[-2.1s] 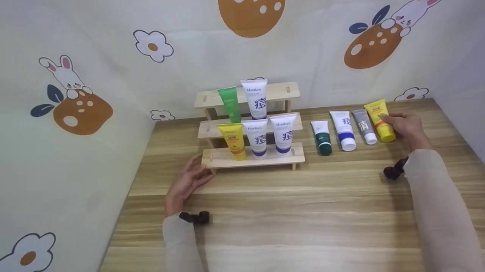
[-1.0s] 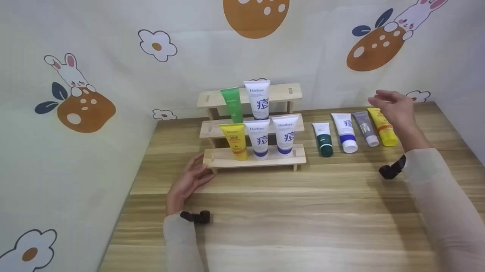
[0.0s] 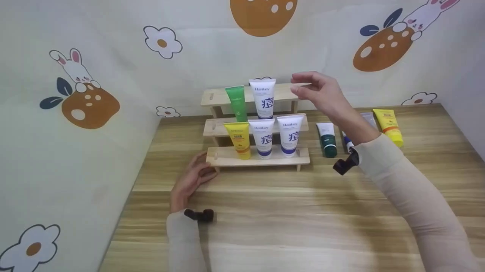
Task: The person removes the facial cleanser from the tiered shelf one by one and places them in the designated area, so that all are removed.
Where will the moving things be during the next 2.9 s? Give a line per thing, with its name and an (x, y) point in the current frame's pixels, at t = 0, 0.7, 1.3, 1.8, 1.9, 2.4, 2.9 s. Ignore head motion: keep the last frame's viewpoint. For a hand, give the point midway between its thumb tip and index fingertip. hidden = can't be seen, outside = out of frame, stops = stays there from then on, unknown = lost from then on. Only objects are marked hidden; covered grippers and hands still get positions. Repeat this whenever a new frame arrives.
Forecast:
white and blue cleanser tube: (264, 99) (264, 99) (263, 98) (277, 92) (283, 89) (311, 84) (351, 86)
right hand: (289, 84) (268, 92) (265, 95) (279, 83) (284, 80) (315, 71) (356, 72)

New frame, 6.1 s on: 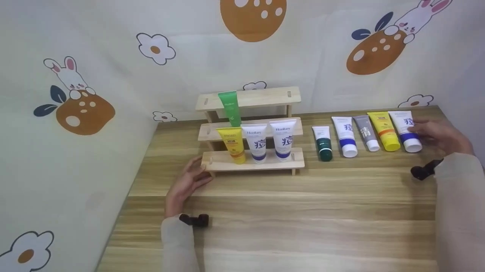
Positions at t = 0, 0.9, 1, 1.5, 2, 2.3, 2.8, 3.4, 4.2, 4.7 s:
light green cleanser tube: (231, 109) (231, 109) (231, 109) (231, 109) (231, 109) (231, 109) (231, 109) (232, 108) (233, 108) (246, 101)
right hand: (408, 125) (399, 86) (388, 79) (344, 63) (299, 70) (272, 78) (245, 85) (232, 100) (230, 106) (243, 95)

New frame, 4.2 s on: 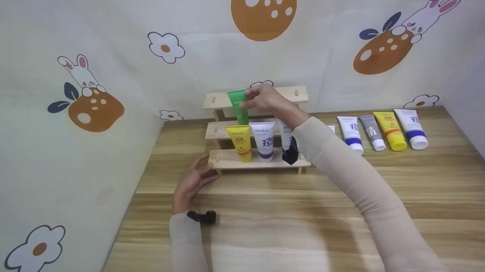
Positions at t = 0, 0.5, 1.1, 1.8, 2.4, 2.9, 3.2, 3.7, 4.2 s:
light green cleanser tube: (239, 107) (253, 100) (285, 82) (346, 75) (394, 87) (429, 101) (437, 117) (434, 133) (433, 137)
right hand: (238, 105) (251, 94) (285, 72) (345, 62) (398, 74) (430, 88) (441, 103) (439, 122) (440, 131)

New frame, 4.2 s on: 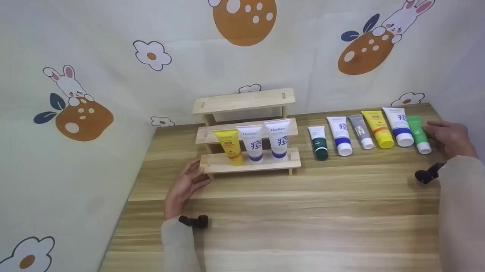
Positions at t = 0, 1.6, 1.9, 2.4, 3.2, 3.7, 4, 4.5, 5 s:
right hand: (426, 127) (414, 111) (389, 86) (347, 83) (306, 118) (287, 132) (282, 136) (280, 139) (284, 139)

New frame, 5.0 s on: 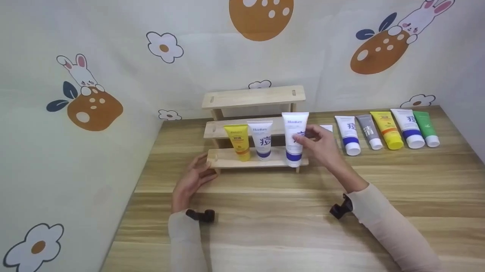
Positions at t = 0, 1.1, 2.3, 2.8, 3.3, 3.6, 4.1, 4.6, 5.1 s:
white and blue cleanser tube: (295, 139) (338, 175) (339, 181) (338, 177) stops
right hand: (293, 136) (337, 164) (337, 166) (336, 163) (336, 162) (337, 162) (323, 145) (295, 134) (277, 126)

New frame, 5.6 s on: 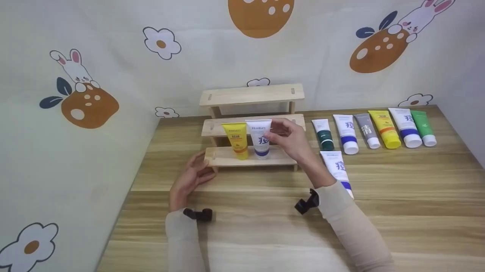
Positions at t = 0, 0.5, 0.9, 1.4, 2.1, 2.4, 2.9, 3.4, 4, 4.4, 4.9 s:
white and blue cleanser tube: (260, 138) (260, 138) (260, 138) (271, 140) (315, 145) (337, 145) (360, 156) (365, 166) (362, 174) (360, 177) (359, 178)
right hand: (264, 130) (259, 135) (259, 135) (269, 135) (316, 136) (342, 131) (368, 138) (367, 144) (360, 153) (358, 156) (357, 160)

